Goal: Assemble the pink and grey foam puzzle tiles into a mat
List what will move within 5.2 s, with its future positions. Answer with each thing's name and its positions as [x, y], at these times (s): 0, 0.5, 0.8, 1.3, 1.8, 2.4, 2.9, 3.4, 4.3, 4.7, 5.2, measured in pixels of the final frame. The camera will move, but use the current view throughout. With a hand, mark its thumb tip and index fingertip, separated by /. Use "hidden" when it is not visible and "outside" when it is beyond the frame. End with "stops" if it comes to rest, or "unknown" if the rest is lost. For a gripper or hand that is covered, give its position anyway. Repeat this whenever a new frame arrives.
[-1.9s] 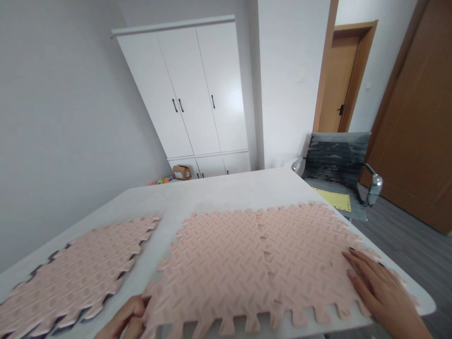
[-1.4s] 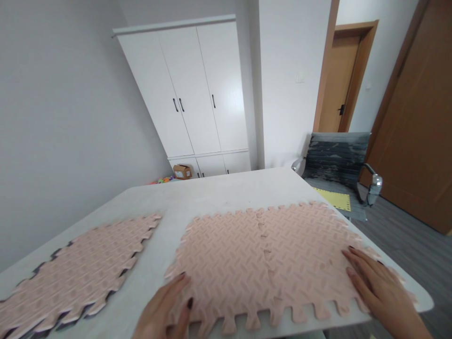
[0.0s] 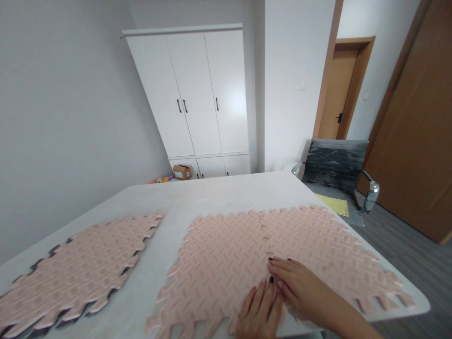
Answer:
pink foam puzzle tile: [88, 259] [88, 259] [88, 259] [88, 259] [88, 259] [88, 259] [107, 243] [126, 227] [287, 191] stops
left hand: [283, 325]/[281, 294] outside/[281, 292] [275, 317]/[281, 292] [277, 325]/[280, 292] [282, 328]/[281, 292] [259, 334]/[265, 301] unknown
right hand: [281, 282]/[267, 272] [274, 265]/[263, 254] [270, 252]/[261, 240] [263, 236]/[258, 226] [263, 231]/[257, 222] [266, 243]/[259, 225] [303, 279]/[290, 256] [319, 274]/[302, 263] [320, 197]/[319, 202] [321, 205]/[321, 207] [322, 208]/[321, 210]

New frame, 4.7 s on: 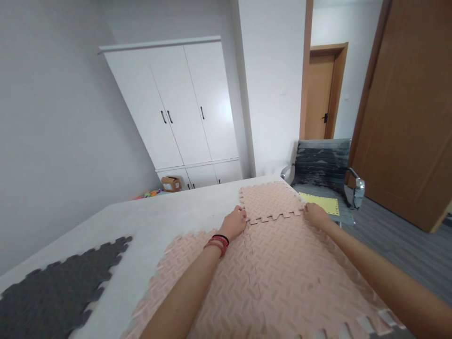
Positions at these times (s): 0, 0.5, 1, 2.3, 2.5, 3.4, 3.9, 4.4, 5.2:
grey foam puzzle tile: [56, 288] [56, 288] [56, 288] [56, 288] [56, 288] [56, 288] [56, 288] [127, 260] [230, 218]
left hand: [249, 222]/[246, 216] [263, 230]/[265, 218] [269, 231]/[266, 224] [279, 231]/[273, 224] [279, 232]/[272, 224] [283, 234]/[273, 222] unknown
right hand: [306, 209]/[306, 211] [306, 213]/[307, 214] [290, 217]/[288, 211] [302, 219]/[297, 216] [305, 219]/[301, 214] [304, 219]/[296, 216] [296, 220]/[297, 220] [299, 214]/[299, 212] [303, 217]/[300, 208]

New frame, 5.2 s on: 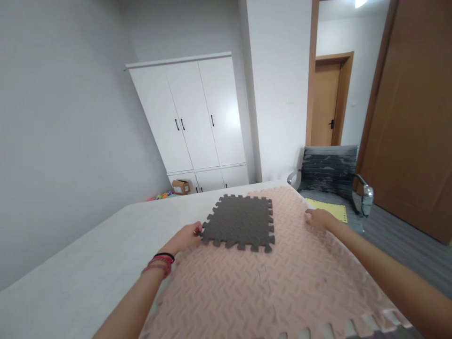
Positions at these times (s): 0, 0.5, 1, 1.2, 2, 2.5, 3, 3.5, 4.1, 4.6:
grey foam puzzle tile: [240, 219] [240, 221] [225, 214] [221, 212] [222, 212] [223, 211] [223, 212] [226, 209] [219, 211] [221, 209]
left hand: [203, 235]/[200, 234] [207, 238]/[204, 236] [195, 232]/[192, 231] [194, 232]/[191, 230] [199, 238]/[196, 234] [199, 239]/[196, 234] [198, 236]/[195, 233] [229, 204]/[228, 199] [249, 195]/[247, 193] [251, 199]/[250, 195]
right hand: [309, 221]/[306, 212] [268, 246]/[273, 237] [246, 229]/[252, 223] [243, 225]/[249, 220] [244, 223]/[249, 221] [279, 208]/[275, 203] [307, 211]/[304, 208] [305, 208]/[303, 207] stops

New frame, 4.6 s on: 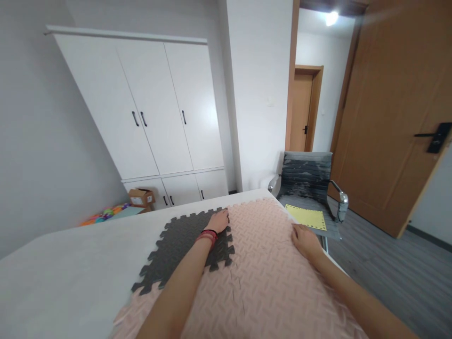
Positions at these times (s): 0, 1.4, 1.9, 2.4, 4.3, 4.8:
left hand: [231, 221]/[230, 214] [231, 256]/[229, 244] [231, 285]/[228, 264] [235, 289]/[229, 270] unknown
right hand: [294, 231]/[293, 226] [294, 232]/[293, 228] [295, 233]/[294, 229] [296, 232]/[295, 229] [242, 288]/[234, 266] [246, 297]/[239, 270]

